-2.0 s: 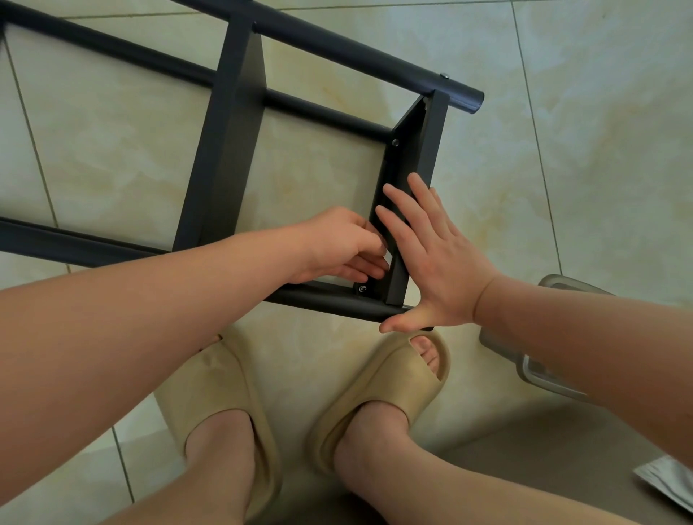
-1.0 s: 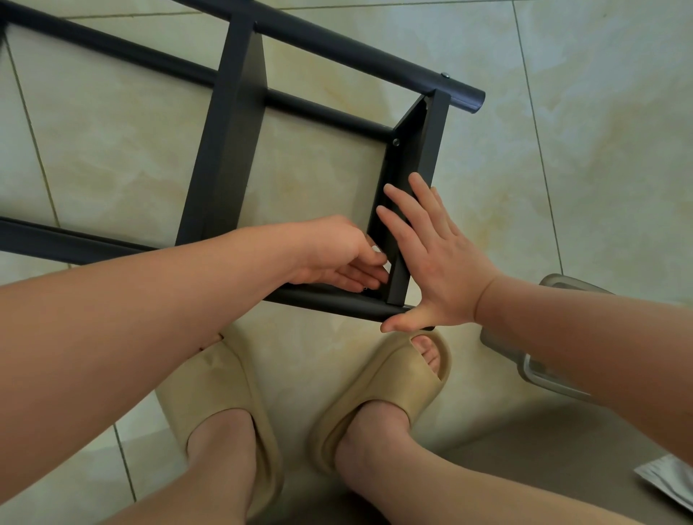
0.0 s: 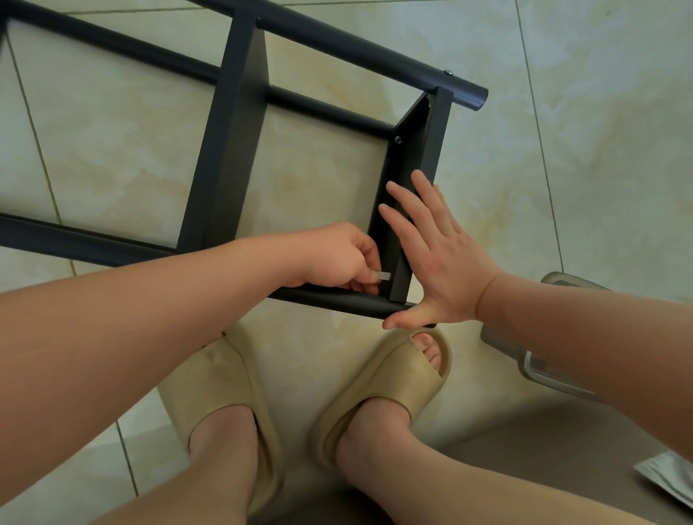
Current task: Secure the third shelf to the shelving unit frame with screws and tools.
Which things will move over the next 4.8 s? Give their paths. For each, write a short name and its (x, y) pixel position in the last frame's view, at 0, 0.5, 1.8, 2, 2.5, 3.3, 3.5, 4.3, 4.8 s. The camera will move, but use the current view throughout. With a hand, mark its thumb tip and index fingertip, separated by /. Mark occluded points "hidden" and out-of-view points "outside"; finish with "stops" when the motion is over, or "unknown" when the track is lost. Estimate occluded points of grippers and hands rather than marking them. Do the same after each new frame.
small silver wrench: (381, 276) (380, 282) (386, 249) (385, 248) (385, 261) (380, 275) (380, 280) (386, 254) (385, 250)
left hand: (373, 278)/(377, 280) (374, 287)/(374, 287) (389, 249)/(388, 246) (389, 249)/(386, 248) (382, 260)/(384, 261) (373, 278)/(377, 280) (376, 285)/(376, 287) (387, 260)/(387, 262) (388, 255)/(386, 250)

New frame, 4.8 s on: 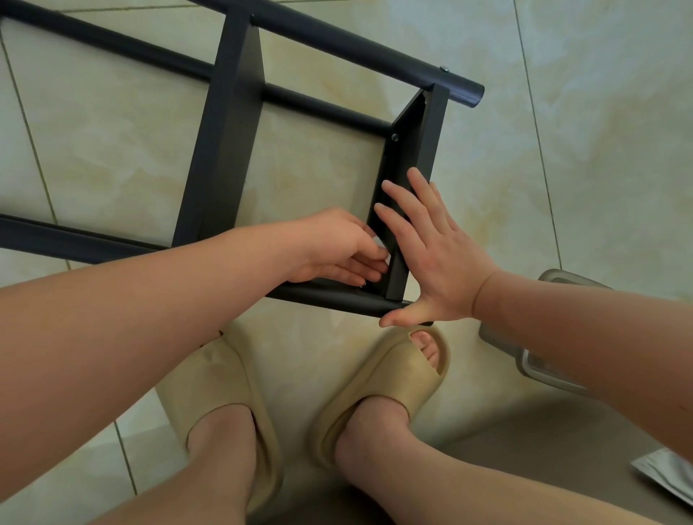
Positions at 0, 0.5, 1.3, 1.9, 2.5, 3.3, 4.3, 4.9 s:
black metal shelving unit: (222, 141) (221, 141) (222, 141) (222, 141) (226, 137) (222, 165) (158, 91) (148, 258)
small silver wrench: (382, 248) (384, 254) (381, 269) (377, 279) (334, 270) outside (332, 108) (318, 274)
left hand: (385, 253)/(383, 248) (380, 253)/(381, 255) (371, 269)/(376, 269) (371, 286)/(371, 286) (329, 275)/(327, 274) (337, 1)/(333, 0) (316, 128)/(310, 122) (294, 295)/(287, 293)
right hand: (367, 312)/(384, 203) (369, 312)/(384, 204) (368, 312)/(384, 203) (369, 312)/(384, 204) (373, 320)/(379, 209) (407, 99)/(416, 41) (408, 275)/(466, 237) (414, 449)/(446, 358)

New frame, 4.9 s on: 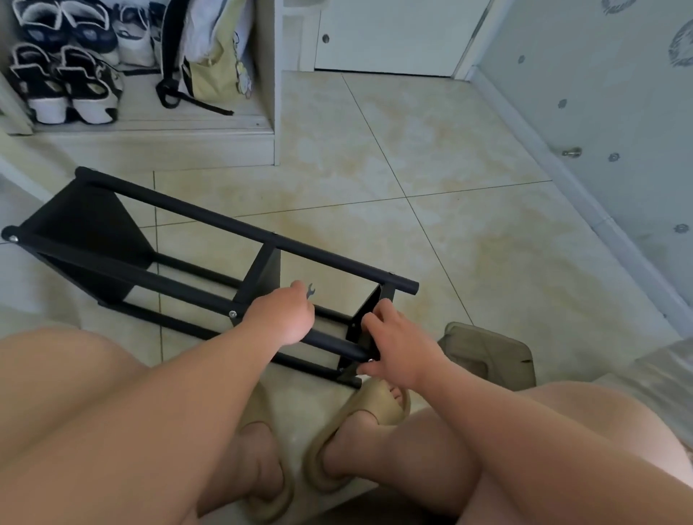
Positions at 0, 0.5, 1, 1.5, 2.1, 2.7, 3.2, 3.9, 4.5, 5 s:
small silver wrench: (310, 291) (312, 307) (357, 328) (365, 317) (366, 322) (366, 323) (364, 327) (361, 334) (358, 338) (364, 329)
left hand: (301, 298)/(298, 302) (297, 315)/(296, 323) (357, 326)/(356, 331) (368, 314)/(362, 308) (364, 319)/(365, 317) (365, 319)/(366, 317) (359, 320)/(362, 322) (356, 330)/(355, 339) (352, 335)/(356, 336) (361, 323)/(364, 326)
right hand: (356, 369)/(365, 327) (357, 366)/(368, 281) stops

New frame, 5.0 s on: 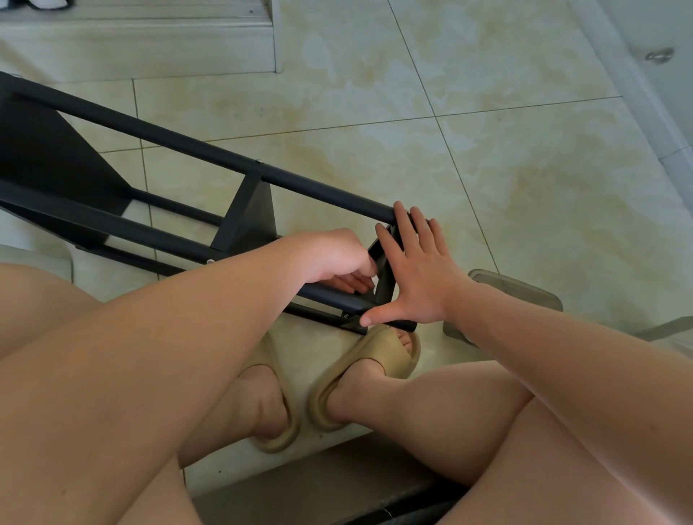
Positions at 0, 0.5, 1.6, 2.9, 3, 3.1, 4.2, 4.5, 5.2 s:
black metal shelving unit: (247, 219) (247, 218) (247, 216) (234, 241) (226, 244) (226, 242) (339, 221) (332, 251) (321, 246)
small silver wrench: (374, 277) (374, 266) (370, 278) (272, 180) (244, 184) (234, 198) (307, 221) (293, 251) (292, 264)
left hand: (370, 271)/(374, 274) (377, 267)/(372, 259) (363, 269)/(366, 275) (247, 178)/(248, 184) (218, 186)/(215, 190) (208, 205)/(204, 208) (274, 228)/(278, 245) (260, 256)/(261, 270) (272, 266)/(268, 283)
right hand: (357, 320)/(380, 221) (356, 319)/(380, 222) (357, 320)/(380, 222) (324, 255)/(332, 202) (288, 263)/(281, 212) (261, 279)/(249, 233) (360, 257)/(361, 238) (344, 297)/(355, 287) (326, 290)/(335, 192)

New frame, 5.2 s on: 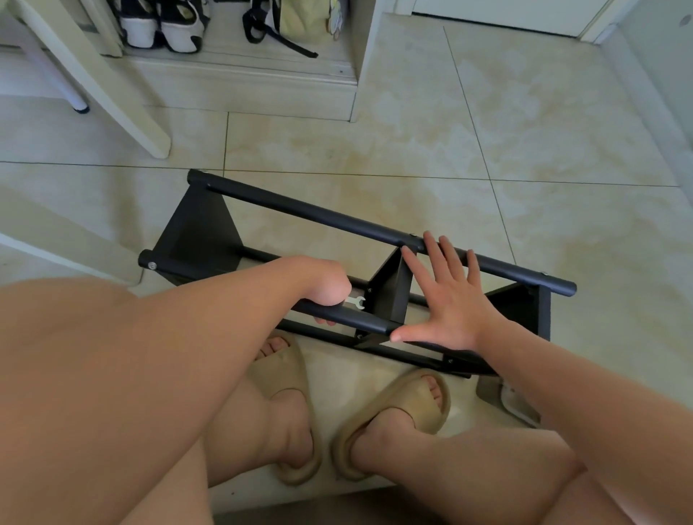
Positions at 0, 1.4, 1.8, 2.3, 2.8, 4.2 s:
small silver wrench: (354, 301) (387, 289) (387, 291) (385, 296) (384, 303) (387, 288)
left hand: (334, 299)/(329, 315) (389, 282)/(387, 285) (386, 288)/(384, 291) (379, 288)/(382, 294) (374, 300)/(381, 307) (388, 285)/(385, 284)

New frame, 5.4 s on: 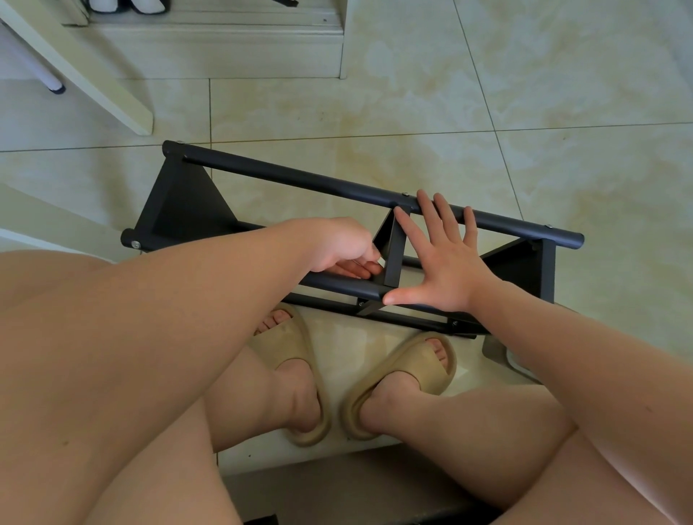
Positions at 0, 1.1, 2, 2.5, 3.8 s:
left hand: (373, 253)/(377, 258) (368, 274)/(373, 272) (381, 253)/(379, 254) (379, 247)/(376, 244) (372, 254)/(379, 258)

